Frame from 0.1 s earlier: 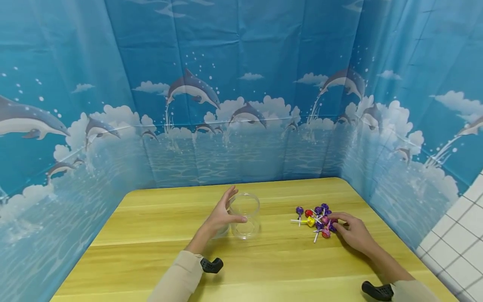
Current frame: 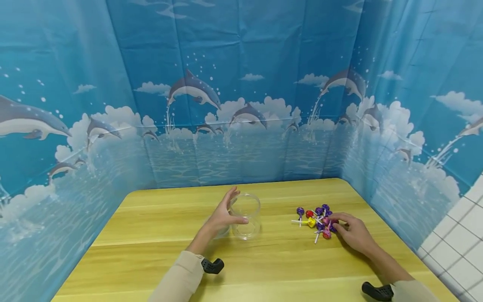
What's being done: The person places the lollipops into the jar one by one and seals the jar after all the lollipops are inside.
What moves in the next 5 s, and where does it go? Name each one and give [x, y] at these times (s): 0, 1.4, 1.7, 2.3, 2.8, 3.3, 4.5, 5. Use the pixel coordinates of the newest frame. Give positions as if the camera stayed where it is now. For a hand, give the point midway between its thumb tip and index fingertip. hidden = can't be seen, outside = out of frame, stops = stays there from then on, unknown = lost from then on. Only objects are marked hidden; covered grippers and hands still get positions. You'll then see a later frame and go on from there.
pink lollipop: [326, 221] [317, 218] [309, 207] [285, 194] [259, 192] [237, 206] [243, 227] [243, 227]
right hand: [337, 222] [330, 216] [323, 206] [300, 193] [273, 190] [248, 203] [239, 213] [242, 210]

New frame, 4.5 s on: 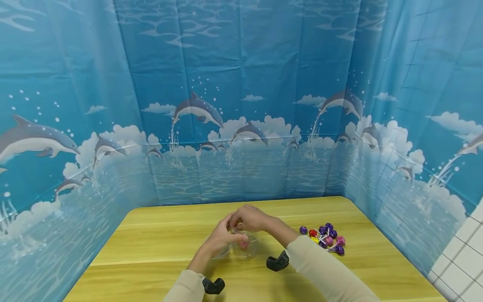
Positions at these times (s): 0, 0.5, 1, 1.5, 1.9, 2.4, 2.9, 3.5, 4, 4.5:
right hand: [240, 229] [243, 226] [252, 218] [266, 215] [279, 218] [296, 222] [314, 227] [327, 239] [331, 243] [334, 236]

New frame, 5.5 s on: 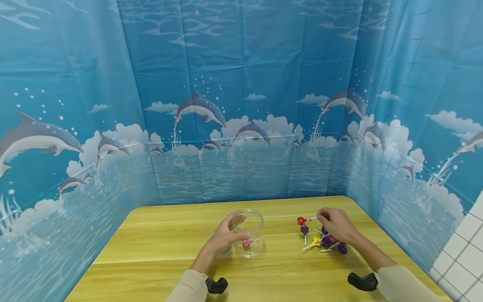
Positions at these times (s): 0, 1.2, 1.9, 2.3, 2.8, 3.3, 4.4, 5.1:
red lollipop: [302, 221] [254, 213] hidden hidden hidden hidden [250, 241] [250, 241]
right hand: [324, 218] [274, 206] [247, 223] [246, 225] [243, 226] [246, 222] [279, 220] [308, 234]

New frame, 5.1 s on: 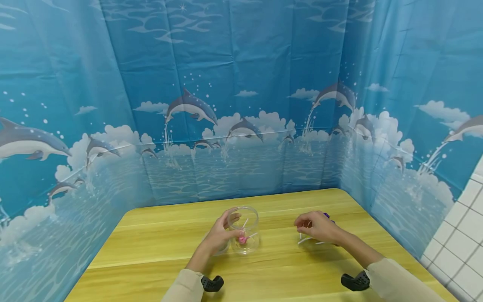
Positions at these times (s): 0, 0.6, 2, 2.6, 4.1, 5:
purple lollipop: [320, 237] [320, 237] [303, 223] [285, 216] [238, 231] [236, 245]
right hand: [302, 229] [315, 240] [316, 214] [298, 208] [239, 223] [245, 213]

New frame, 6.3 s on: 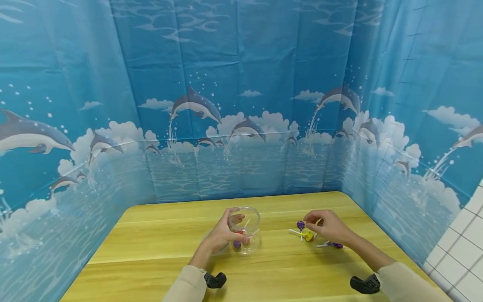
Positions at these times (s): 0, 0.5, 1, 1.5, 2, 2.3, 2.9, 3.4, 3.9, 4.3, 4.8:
purple lollipop: [337, 245] [335, 243] [333, 241] [331, 239] [309, 227] [300, 224] [274, 211] [245, 213] [234, 227] hidden hidden
right hand: [311, 223] [325, 243] [323, 245] [330, 225] [322, 216] [313, 212] [289, 201] [259, 201] [240, 214] [238, 211] [244, 209]

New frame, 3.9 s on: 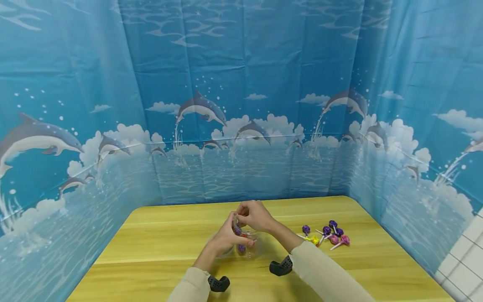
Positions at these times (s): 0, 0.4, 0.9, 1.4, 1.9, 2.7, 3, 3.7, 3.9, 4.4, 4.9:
pink lollipop: [345, 240] [345, 240] [345, 240] [345, 240] [345, 240] [345, 240] hidden hidden hidden hidden [335, 241]
right hand: [244, 216] [242, 214] [249, 212] [266, 212] [294, 211] [330, 219] [337, 226] [340, 243] [340, 247] [336, 245] [334, 228]

